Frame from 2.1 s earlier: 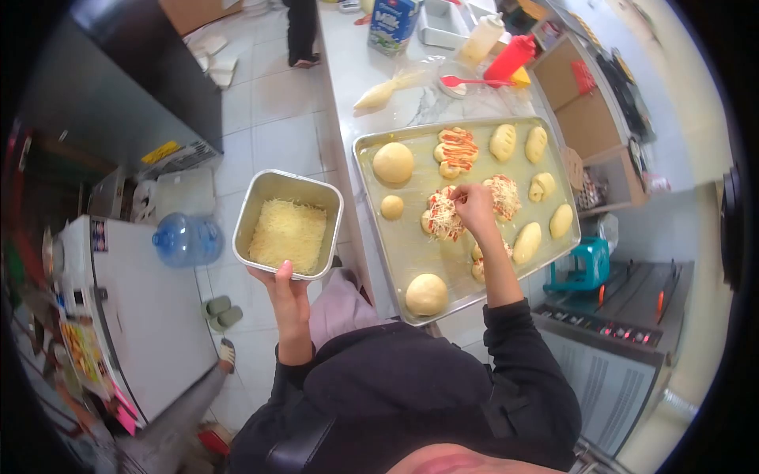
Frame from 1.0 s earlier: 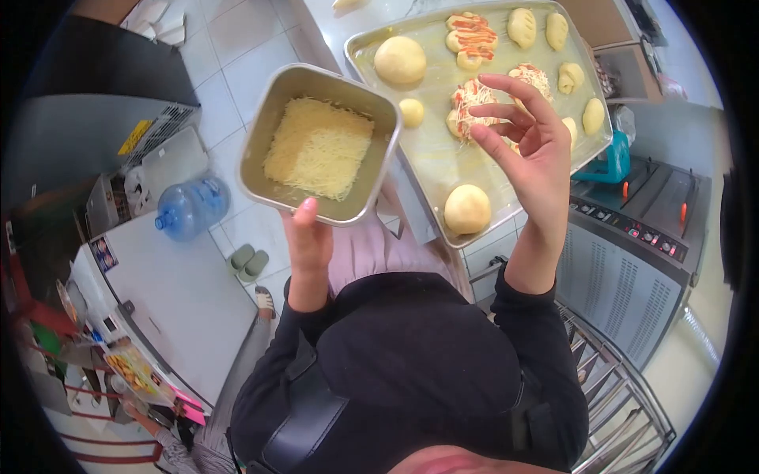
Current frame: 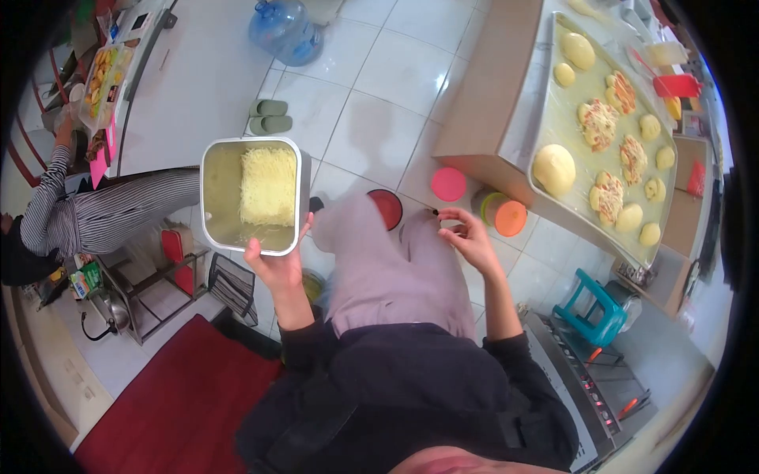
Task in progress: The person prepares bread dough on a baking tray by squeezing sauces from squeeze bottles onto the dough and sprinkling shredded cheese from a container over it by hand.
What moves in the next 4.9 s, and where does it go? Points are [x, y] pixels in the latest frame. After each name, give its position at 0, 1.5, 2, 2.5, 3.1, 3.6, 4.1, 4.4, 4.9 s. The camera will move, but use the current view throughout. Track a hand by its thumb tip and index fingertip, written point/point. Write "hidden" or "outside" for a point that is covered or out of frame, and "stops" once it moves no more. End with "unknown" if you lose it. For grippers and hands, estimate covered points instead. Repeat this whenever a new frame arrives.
square metal container of shredded cheese: [254, 196] [214, 231] [191, 386] [189, 406] [203, 422] [267, 380] [401, 357] [486, 234] outside
red plate with dark rim: [383, 210] [302, 166] [140, 300] [107, 312] [108, 370] hidden hidden hidden hidden
left hand: [252, 239]/[252, 203] [215, 247]/[220, 232] [197, 395]/[201, 386] [184, 406]/[194, 402] [187, 418]/[208, 416] [230, 365]/[271, 348] [344, 362]/[384, 281] [423, 253]/[448, 164] outside
right hand: [442, 233]/[442, 214] [333, 174]/[338, 171] [151, 277]/[152, 274] [105, 300]/[105, 299] [138, 353]/[148, 363] outside [374, 336]/[391, 318] [469, 254]/[475, 229] outside

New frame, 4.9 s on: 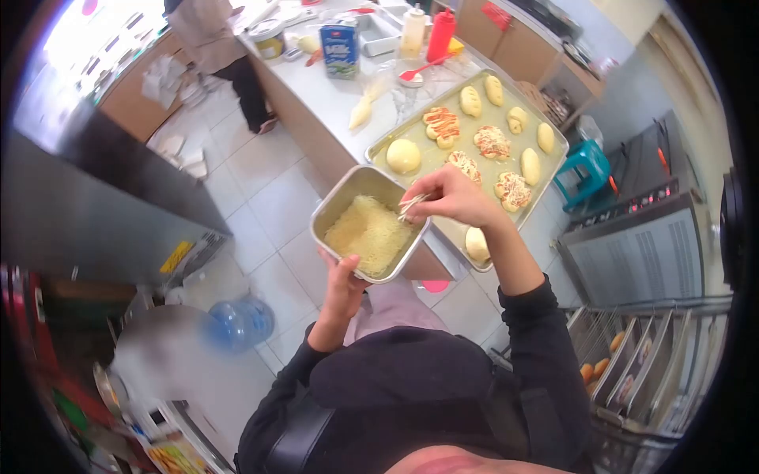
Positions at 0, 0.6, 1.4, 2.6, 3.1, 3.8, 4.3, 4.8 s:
square metal container of shredded cheese: [370, 224] [342, 111] [387, 78] [399, 91] [387, 87] [378, 85] [375, 81] [371, 77]
left hand: [354, 257]/[342, 233] [324, 126]/[331, 122] [362, 82]/[369, 78] [377, 94]/[374, 79] [369, 91]/[363, 82] [359, 89]/[354, 83] unknown
right hand: [413, 213]/[408, 205] [478, 171]/[477, 166] [467, 170]/[471, 166] [390, 94]/[395, 89] [391, 85]/[393, 80] [448, 113]/[452, 109] [440, 106]/[440, 101] [453, 112]/[452, 108]

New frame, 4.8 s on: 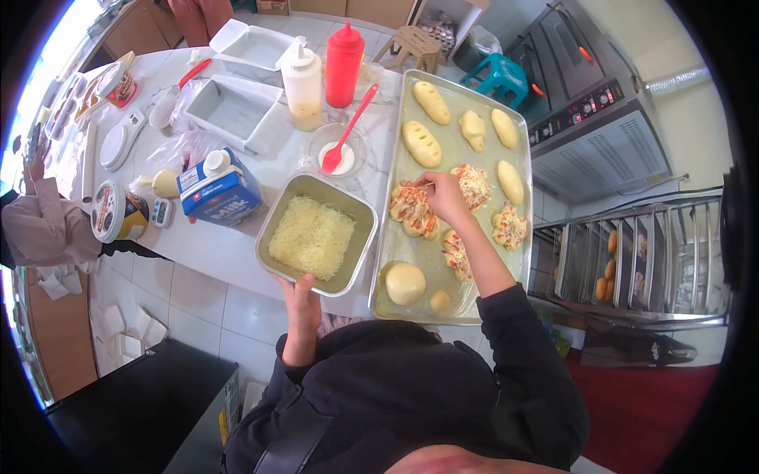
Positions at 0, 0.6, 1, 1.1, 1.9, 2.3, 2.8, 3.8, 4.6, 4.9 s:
square metal container of shredded cheese: [317, 235] [333, 234] [388, 249] [386, 249] [344, 237] [342, 235] [333, 231] [326, 233] [340, 240] [376, 250]
left hand: [309, 275]/[282, 246] [325, 275]/[289, 242] [380, 289]/[318, 236] [380, 289]/[318, 236] [334, 276]/[296, 240] [333, 272]/[296, 238] [326, 268]/[289, 236] [317, 271]/[280, 239] [330, 278]/[291, 241] [369, 290]/[310, 240]
right hand: [427, 192]/[422, 186] [442, 199]/[435, 193] [359, 266]/[343, 244] [358, 269]/[343, 247] [438, 203]/[434, 198] [431, 192]/[430, 186] [426, 218]/[420, 210] [418, 185]/[411, 177] [418, 190]/[417, 178] [359, 269]/[351, 247]

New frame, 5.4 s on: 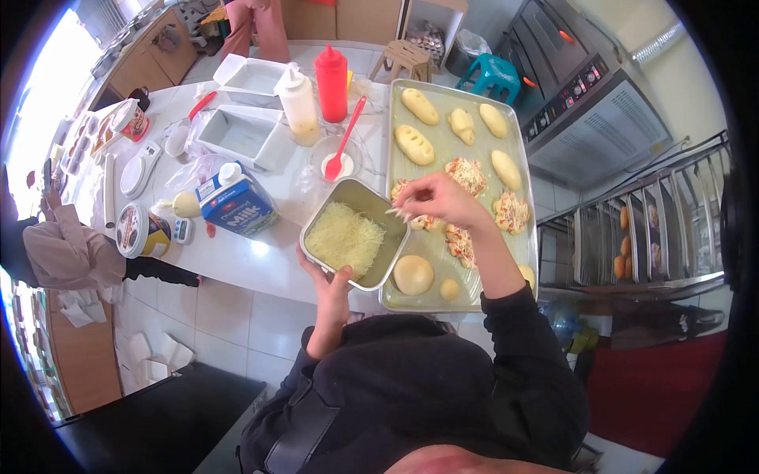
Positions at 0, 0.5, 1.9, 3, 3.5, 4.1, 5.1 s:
square metal container of shredded cheese: [355, 235] [336, 228] [362, 219] [381, 230] [358, 229] [343, 225] [336, 226]
left hand: [348, 268]/[304, 242] [331, 261]/[290, 244] [359, 253]/[310, 225] [369, 261]/[338, 228] [347, 259]/[319, 232] [332, 255]/[308, 232] [327, 258]/[299, 236]
right hand: [406, 207]/[400, 207] [431, 193]/[426, 184] [374, 228]/[366, 208] [378, 248]/[367, 238] [435, 186]/[428, 180] [411, 187]/[406, 182] [437, 209]/[433, 206]

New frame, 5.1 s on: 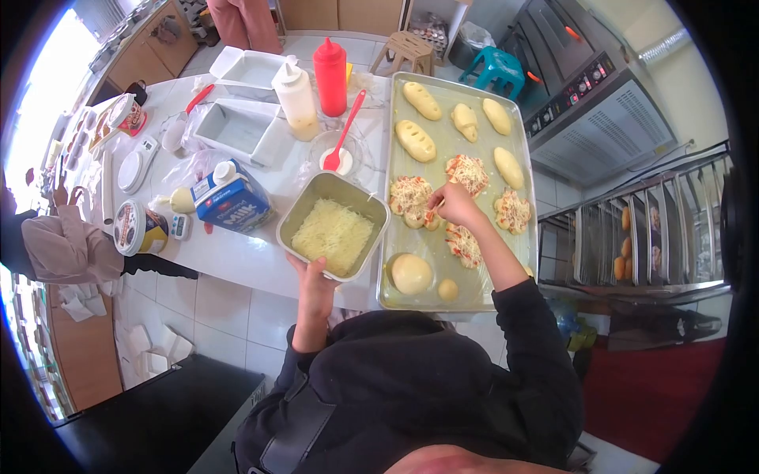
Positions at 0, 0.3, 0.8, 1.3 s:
right hand: [437, 208]/[433, 204] [438, 211]/[432, 205] [436, 205]/[429, 199] [429, 188]/[428, 181]

